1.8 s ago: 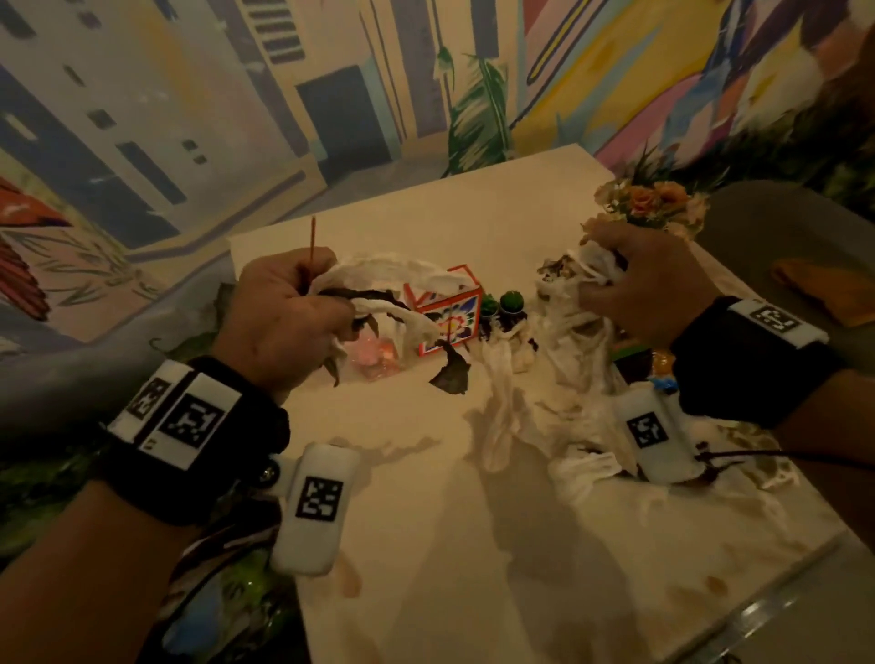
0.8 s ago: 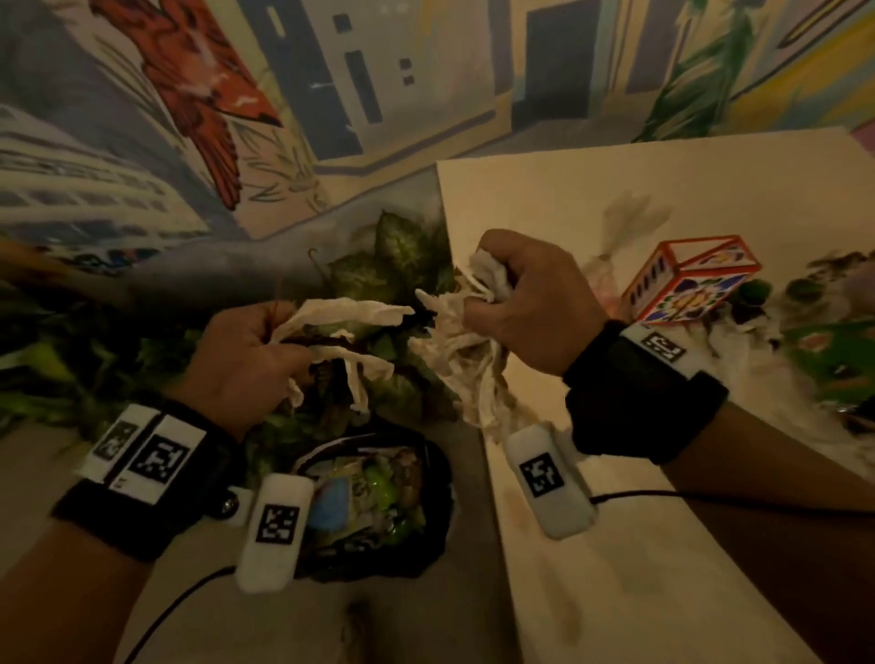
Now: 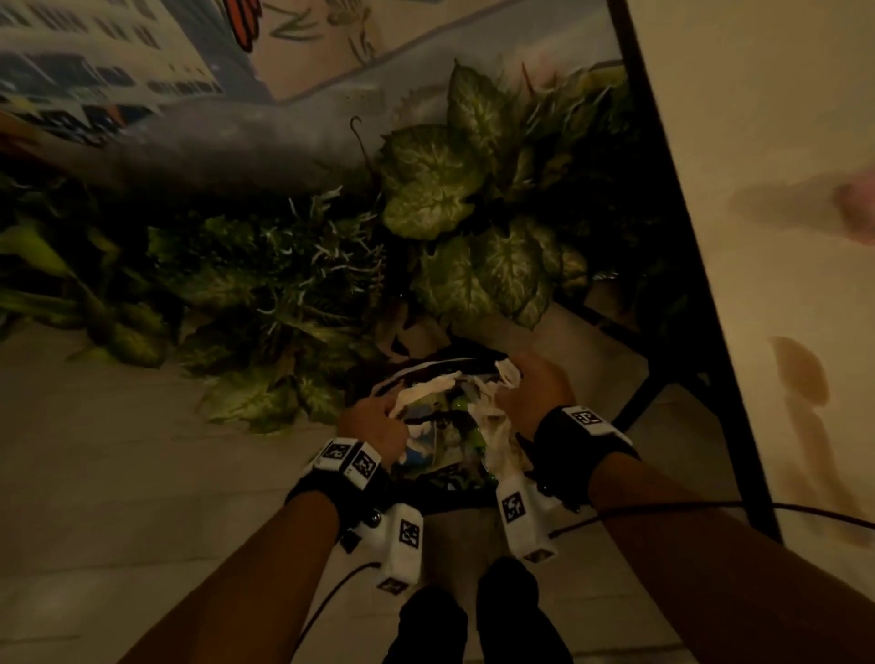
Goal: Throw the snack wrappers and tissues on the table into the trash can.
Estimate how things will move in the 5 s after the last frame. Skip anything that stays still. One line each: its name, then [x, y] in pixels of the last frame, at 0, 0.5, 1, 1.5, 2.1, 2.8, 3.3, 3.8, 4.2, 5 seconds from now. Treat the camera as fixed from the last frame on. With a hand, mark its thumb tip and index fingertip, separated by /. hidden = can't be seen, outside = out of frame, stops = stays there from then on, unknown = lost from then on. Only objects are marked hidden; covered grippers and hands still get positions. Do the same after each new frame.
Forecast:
white tissue strips with dry leaf: [421, 393] [416, 408] [416, 410] [415, 407] hidden hidden hidden hidden hidden hidden
large bunch of crumpled tissues: [494, 422] [444, 437] [443, 432] [456, 452] stops
left hand: [395, 426]/[398, 411] [410, 443]/[405, 437] [426, 440]/[416, 429] [397, 426]/[392, 413] [534, 348]/[556, 350] outside outside outside outside outside
right hand: [498, 387]/[502, 365] [443, 413]/[444, 399] [450, 413]/[456, 398] [462, 391]/[475, 373] outside/[846, 386] outside outside outside outside outside

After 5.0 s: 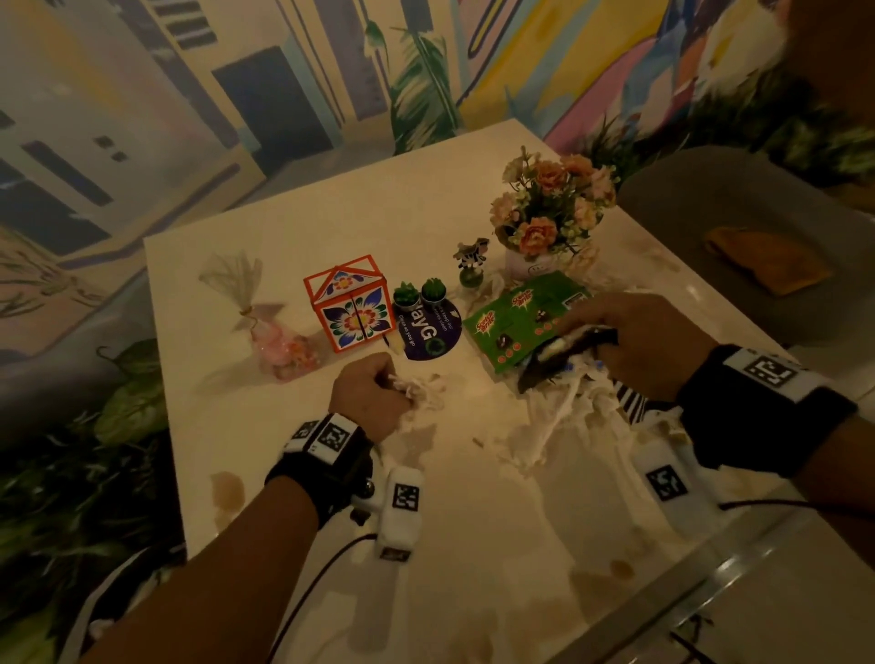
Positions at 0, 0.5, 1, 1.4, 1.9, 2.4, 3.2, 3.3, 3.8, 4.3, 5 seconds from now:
crumpled white tissue wad: [417, 393] [278, 371] outside [55, 620] [143, 610] [158, 591] [118, 603] [118, 603] hidden hidden hidden
black-and-white striped wrapper with tissue: [602, 372] [486, 353] [123, 529] [118, 608] [168, 588] [197, 586] [189, 599] stops
green snack wrapper: [520, 318] [520, 318] [520, 318] [520, 318] [520, 318] [520, 318] [520, 318] [520, 318] [520, 318] [520, 318] [542, 318]
left hand: [401, 399]/[389, 393] [280, 405]/[263, 377] outside [39, 637]/[2, 646] [151, 628]/[124, 609] [167, 623]/[153, 599] [0, 591]/[8, 583] [9, 570]/[15, 562] [181, 487]/[189, 474] [358, 401]/[364, 393] [555, 352]/[522, 287]
right hand: [602, 345]/[558, 325] [462, 302]/[443, 315] [95, 483]/[68, 502] [96, 575]/[90, 583] [124, 626]/[166, 577] [178, 607]/[189, 572] [64, 577]/[71, 551] [114, 547]/[120, 520] [454, 434]/[450, 413] [609, 389]/[605, 369] [608, 386]/[601, 322]

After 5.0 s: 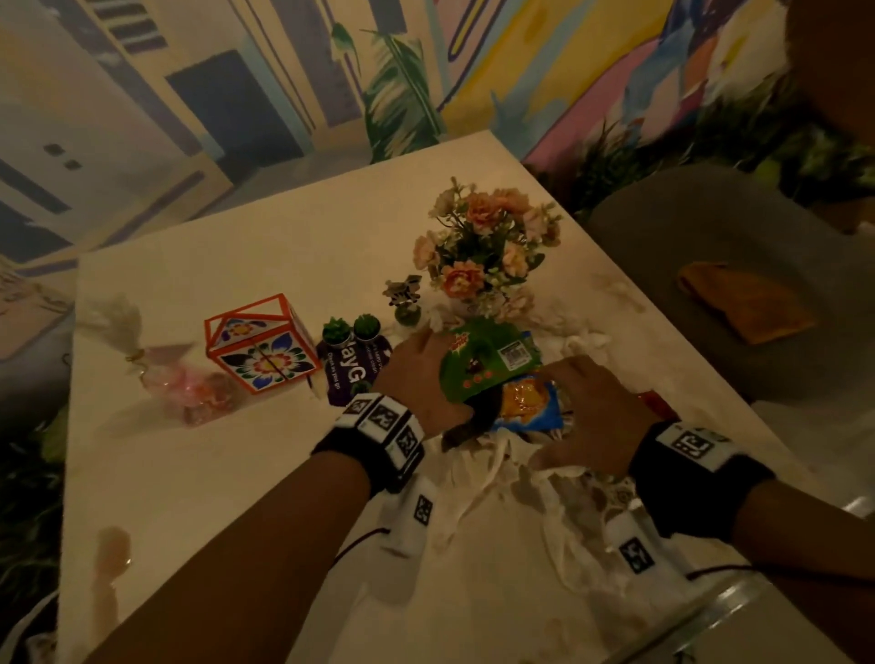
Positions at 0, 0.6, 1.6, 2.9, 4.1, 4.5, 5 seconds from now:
green snack wrapper: [485, 359] [481, 356] [382, 321] outside [70, 639] [139, 612] [153, 603]
blue snack wrapper: [530, 405] [520, 399] [460, 325] outside [41, 629] [76, 628] [148, 584]
left hand: [477, 411]/[452, 332] [480, 442]/[472, 348] [341, 378]/[356, 372] outside outside outside/[57, 637] outside/[72, 621]
right hand: [526, 460]/[533, 377] [529, 415]/[511, 372] [467, 324]/[480, 315] [6, 511]/outside [66, 637]/[45, 639] [95, 629]/[72, 634] [107, 618]/[120, 600]

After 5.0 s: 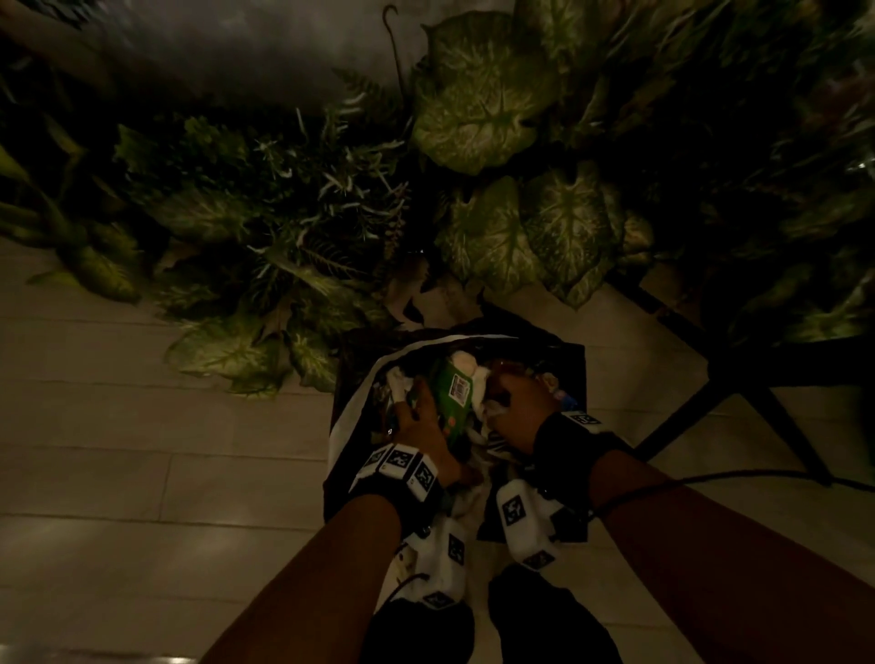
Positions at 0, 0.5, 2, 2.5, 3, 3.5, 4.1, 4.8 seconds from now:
green snack wrapper: [453, 392] [439, 413] hidden hidden hidden hidden hidden hidden
blue snack wrapper: [547, 390] [500, 377] hidden hidden hidden hidden hidden hidden
left hand: [485, 470]/[417, 379] [471, 471]/[391, 377] unknown
right hand: [484, 405]/[483, 385] [511, 423]/[499, 367] unknown

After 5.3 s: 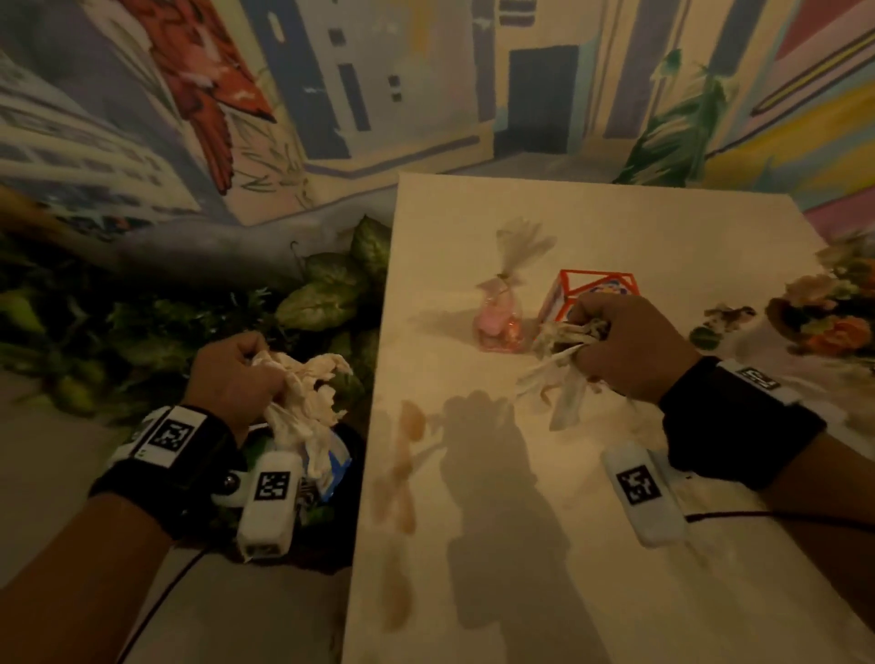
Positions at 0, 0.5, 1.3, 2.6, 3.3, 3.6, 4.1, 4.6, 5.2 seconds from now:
bunch of shredded white tissue: [309, 397] [206, 446] [254, 466] [242, 453] [255, 455] stops
bunch of torn white tissue strips: [563, 363] [325, 410] [304, 450] [299, 450] [299, 458] stops
left hand: [272, 383]/[270, 375] [165, 423]/[152, 421] [228, 466]/[229, 448] [216, 452]/[225, 431] [258, 369]/[274, 360] [448, 398]/[469, 401] [689, 504]/[659, 405] [721, 575]/[714, 449] [774, 538]/[809, 496]
right hand: [576, 356]/[574, 347] [304, 391]/[290, 380] [282, 465]/[292, 468] [280, 467]/[291, 450] [426, 455]/[429, 442] [688, 514]/[692, 495] outside outside [874, 609]/[871, 561]

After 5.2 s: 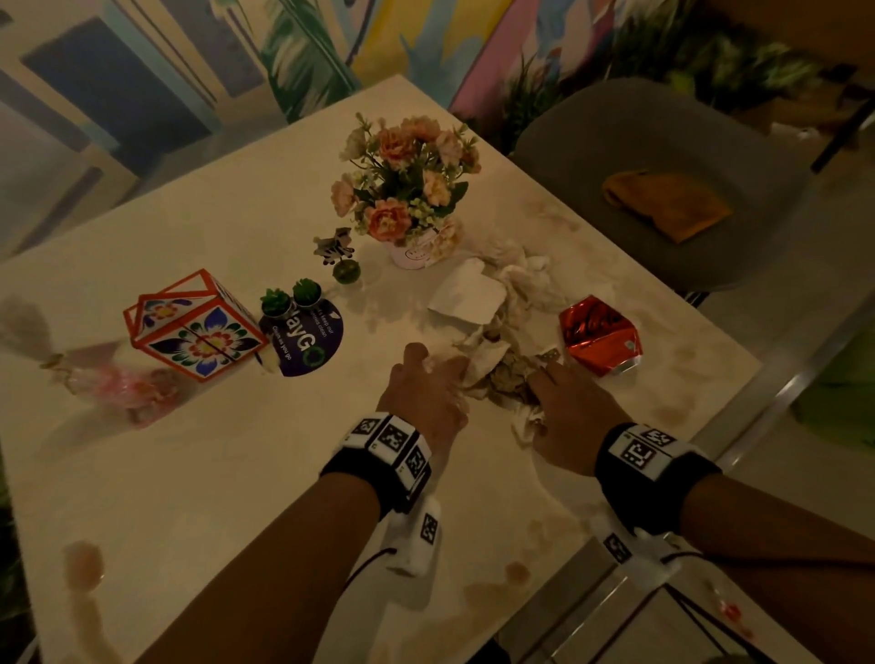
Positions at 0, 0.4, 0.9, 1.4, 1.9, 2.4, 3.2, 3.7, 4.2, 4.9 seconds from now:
small folded white tissue: [472, 360] [440, 381] [411, 392] [328, 344] [172, 376] outside outside outside [83, 644] outside
small white tissue scrap: [528, 418] [529, 415] [526, 437] [508, 417] [475, 342] [48, 483] outside [52, 655] [86, 648] hidden
crumpled brown paper: [509, 374] [482, 373] [458, 385] [362, 434] [362, 434] [362, 434] hidden hidden hidden hidden
left hand: [457, 416]/[466, 362] [418, 405]/[422, 393] [395, 406]/[388, 406] [337, 364]/[323, 358] [194, 396]/[168, 394] outside outside outside outside/[63, 654] outside
right hand: [531, 423]/[527, 380] [550, 404]/[541, 399] [539, 441]/[503, 443] [526, 421]/[506, 414] [489, 343]/[493, 332] [157, 434]/[144, 429] outside [97, 642]/[92, 644] [112, 646]/[117, 625] outside

